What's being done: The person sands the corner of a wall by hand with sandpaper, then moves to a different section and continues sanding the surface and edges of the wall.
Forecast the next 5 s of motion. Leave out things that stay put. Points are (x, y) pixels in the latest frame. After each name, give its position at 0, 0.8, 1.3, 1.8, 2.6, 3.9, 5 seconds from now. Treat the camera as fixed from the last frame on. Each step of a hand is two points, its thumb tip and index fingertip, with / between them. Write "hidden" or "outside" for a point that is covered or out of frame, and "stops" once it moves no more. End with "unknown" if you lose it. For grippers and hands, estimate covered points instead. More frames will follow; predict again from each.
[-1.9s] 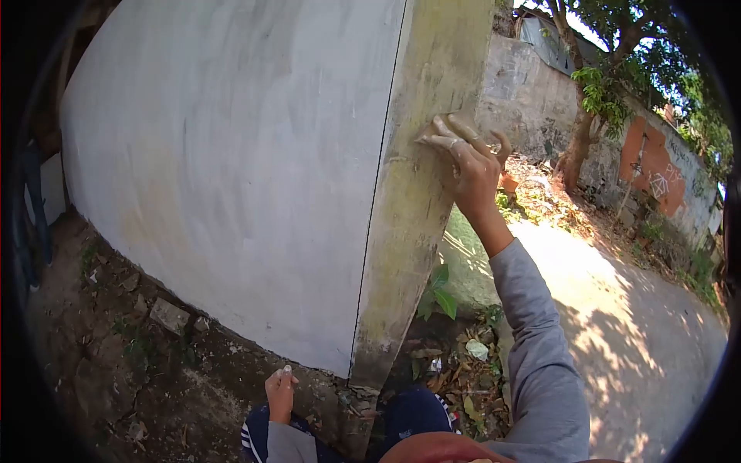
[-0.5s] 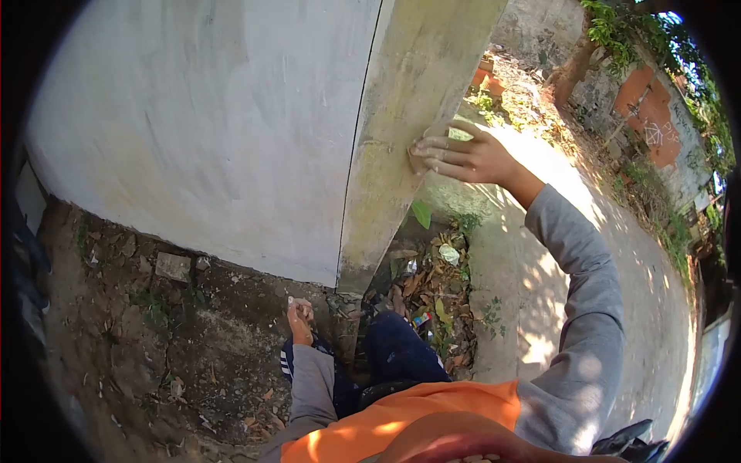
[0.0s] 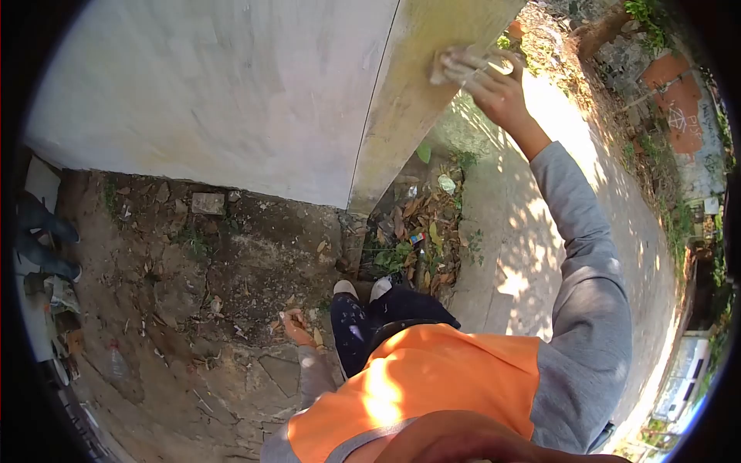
folded reddish-brown sandpaper: (442, 66) (425, 255) (497, 270) (530, 255) hidden (525, 247) (525, 254)
left hand: (277, 311)/(297, 312) (326, 244)/(315, 216) (542, 2)/outside unknown
right hand: (465, 91)/(456, 88) (443, 245)/(433, 248) (508, 264)/(502, 262) (537, 251)/(530, 250) (491, 202)/(485, 202) (529, 239)/(524, 235) (528, 247)/(524, 244)

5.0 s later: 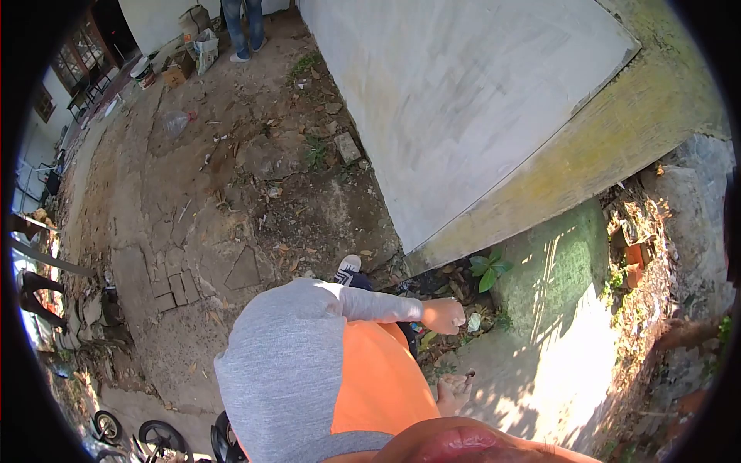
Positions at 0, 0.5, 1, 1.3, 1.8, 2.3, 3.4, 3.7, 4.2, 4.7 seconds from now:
folded reddish-brown sandpaper: (465, 381) (458, 385) (460, 362) (432, 317) (369, 257) (335, 199) (350, 171) (331, 130) (310, 110) (463, 201)
left hand: (456, 330)/(448, 321) (461, 335)/(437, 328) (423, 274)/(395, 285) (333, 215)/(317, 235) (264, 179)/(258, 200) (298, 192)/(306, 190) (353, 150)/(359, 158) (331, 111)/(337, 116) (322, 97)/(312, 95) (371, 113)/(384, 111)
right hand: (472, 378)/(473, 375) (464, 384)/(464, 381) (474, 360)/(471, 356) (446, 314)/(442, 311) (384, 250)/(383, 245) (348, 191)/(340, 194) (366, 155)/(362, 158) (348, 119)/(342, 125) (328, 103)/(324, 109) (469, 196)/(471, 203)

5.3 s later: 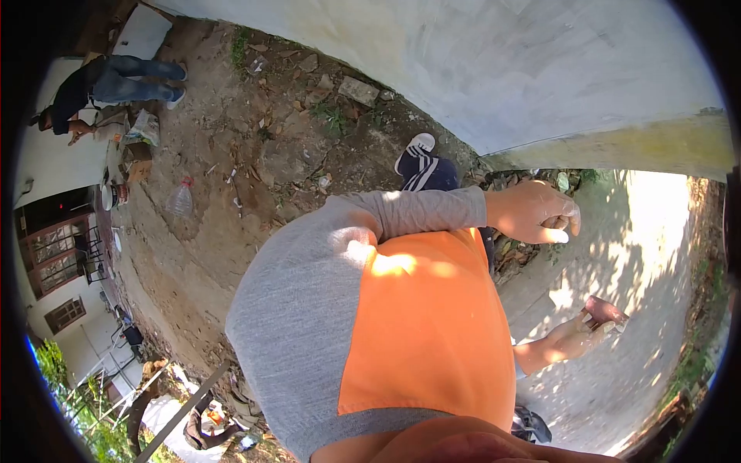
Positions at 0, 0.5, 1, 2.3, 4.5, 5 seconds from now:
folded reddish-brown sandpaper: (606, 313) (641, 315) hidden hidden hidden hidden
left hand: (562, 240)/(569, 231) (585, 236)/(598, 235) (567, 196)/(579, 189) (547, 143)/(547, 140) unknown
right hand: (615, 324)/(608, 308) (638, 323)/(643, 312) unknown

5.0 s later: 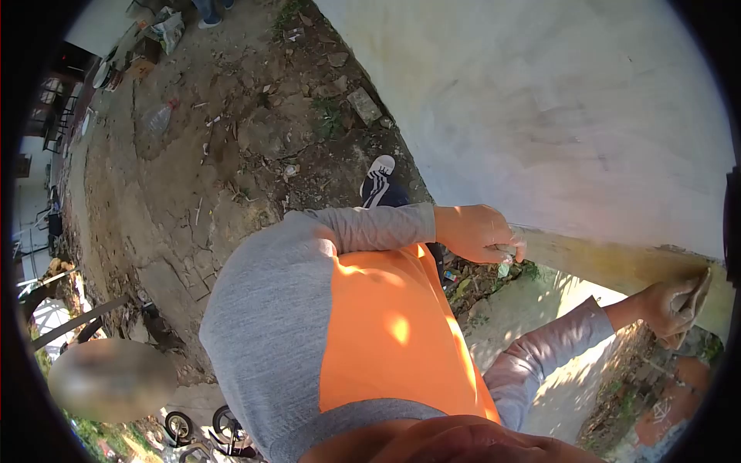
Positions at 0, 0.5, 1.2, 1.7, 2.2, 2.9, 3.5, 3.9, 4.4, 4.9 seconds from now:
folded reddish-brown sandpaper: (692, 301) (708, 325) (718, 291) (584, 344) (491, 354) (469, 305) (530, 292) (602, 307) (646, 299) (721, 299)
left hand: (504, 263)/(515, 257) (484, 233)/(498, 226) (501, 239)/(505, 238) (488, 252)/(495, 251) (489, 275)/(496, 275) (474, 296)/(478, 298) (553, 261)/(579, 256) unknown
right hand: (698, 282)/(689, 294) (715, 296)/(719, 303) (704, 299)/(714, 300) (686, 291)/(696, 289) (495, 359)/(491, 354) (482, 304)/(464, 309) (540, 300)/(536, 295) (601, 320)/(602, 321) (643, 303)/(644, 308) unknown

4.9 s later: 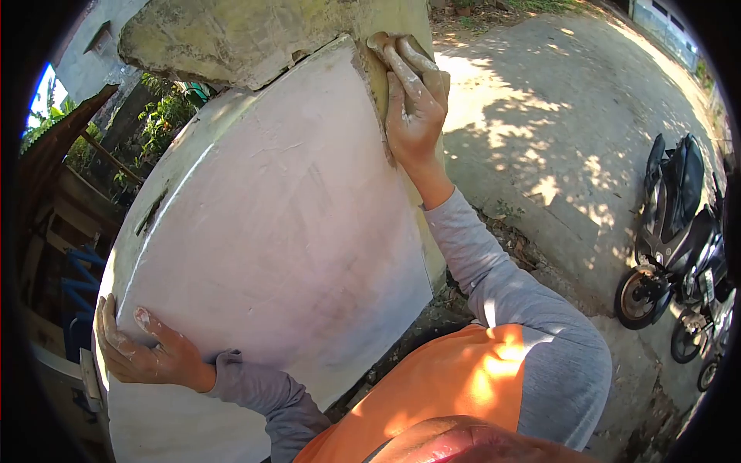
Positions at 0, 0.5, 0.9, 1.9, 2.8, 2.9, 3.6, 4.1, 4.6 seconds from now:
folded reddish-brown sandpaper: (391, 46) (390, 74) (396, 103) (437, 14) (431, 42) (446, 78) (430, 107) (443, 164) (456, 196)
left hand: (126, 306)/(106, 300) (129, 305)/(110, 297) (129, 300)/(113, 293) (128, 292)/(95, 297) (138, 290)/(114, 283) (133, 292)/(112, 295) (130, 272)/(95, 296) (174, 250)/(118, 256) (257, 251)/(194, 245)
right hand: (394, 72)/(389, 47) (383, 96)/(381, 70) (393, 118)/(383, 94) (427, 27)/(428, 15) (427, 63)/(435, 47) (437, 90)/(442, 75) (424, 127)/(432, 109) (432, 175)/(441, 161) (442, 196)/(449, 187)

